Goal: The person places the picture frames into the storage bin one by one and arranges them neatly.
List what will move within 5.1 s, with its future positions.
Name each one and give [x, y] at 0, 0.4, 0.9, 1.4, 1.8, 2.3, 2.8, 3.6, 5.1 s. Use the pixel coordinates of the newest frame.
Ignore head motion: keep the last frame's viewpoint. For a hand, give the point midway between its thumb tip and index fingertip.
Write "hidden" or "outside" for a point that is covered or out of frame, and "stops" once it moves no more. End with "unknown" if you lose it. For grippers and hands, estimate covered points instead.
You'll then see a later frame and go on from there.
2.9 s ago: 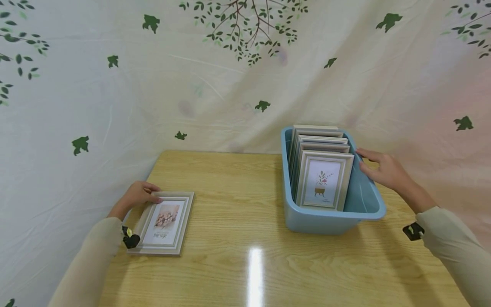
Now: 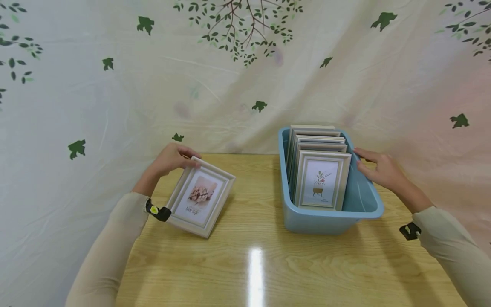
cream picture frame with pink flower print: [199, 197] [205, 191] [218, 180] [232, 167] [244, 157] [261, 144] [271, 136] [301, 136] [331, 162]
left hand: [201, 162] [207, 158] [218, 145] [227, 131] [235, 119] [247, 103] [260, 93] [291, 95] [326, 124]

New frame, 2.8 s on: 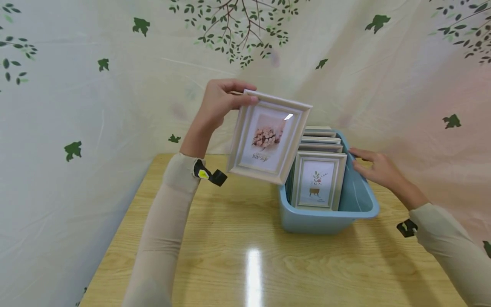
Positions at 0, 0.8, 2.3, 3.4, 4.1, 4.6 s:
cream picture frame with pink flower print: [268, 137] [297, 138] [327, 163] [321, 169] [321, 175] [318, 180]
left hand: [256, 94] [286, 96] [322, 125] [316, 139] [315, 148] [313, 153]

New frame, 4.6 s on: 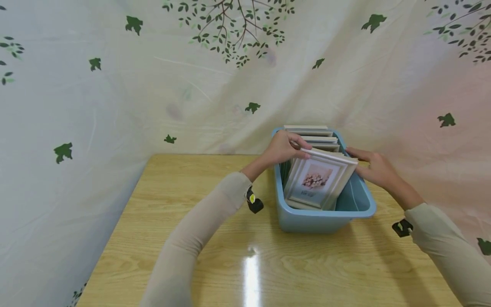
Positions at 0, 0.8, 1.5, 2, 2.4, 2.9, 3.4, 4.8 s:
left hand: [311, 154] [303, 156] [299, 156] [306, 160] [308, 164] [304, 167] [304, 167] [300, 159]

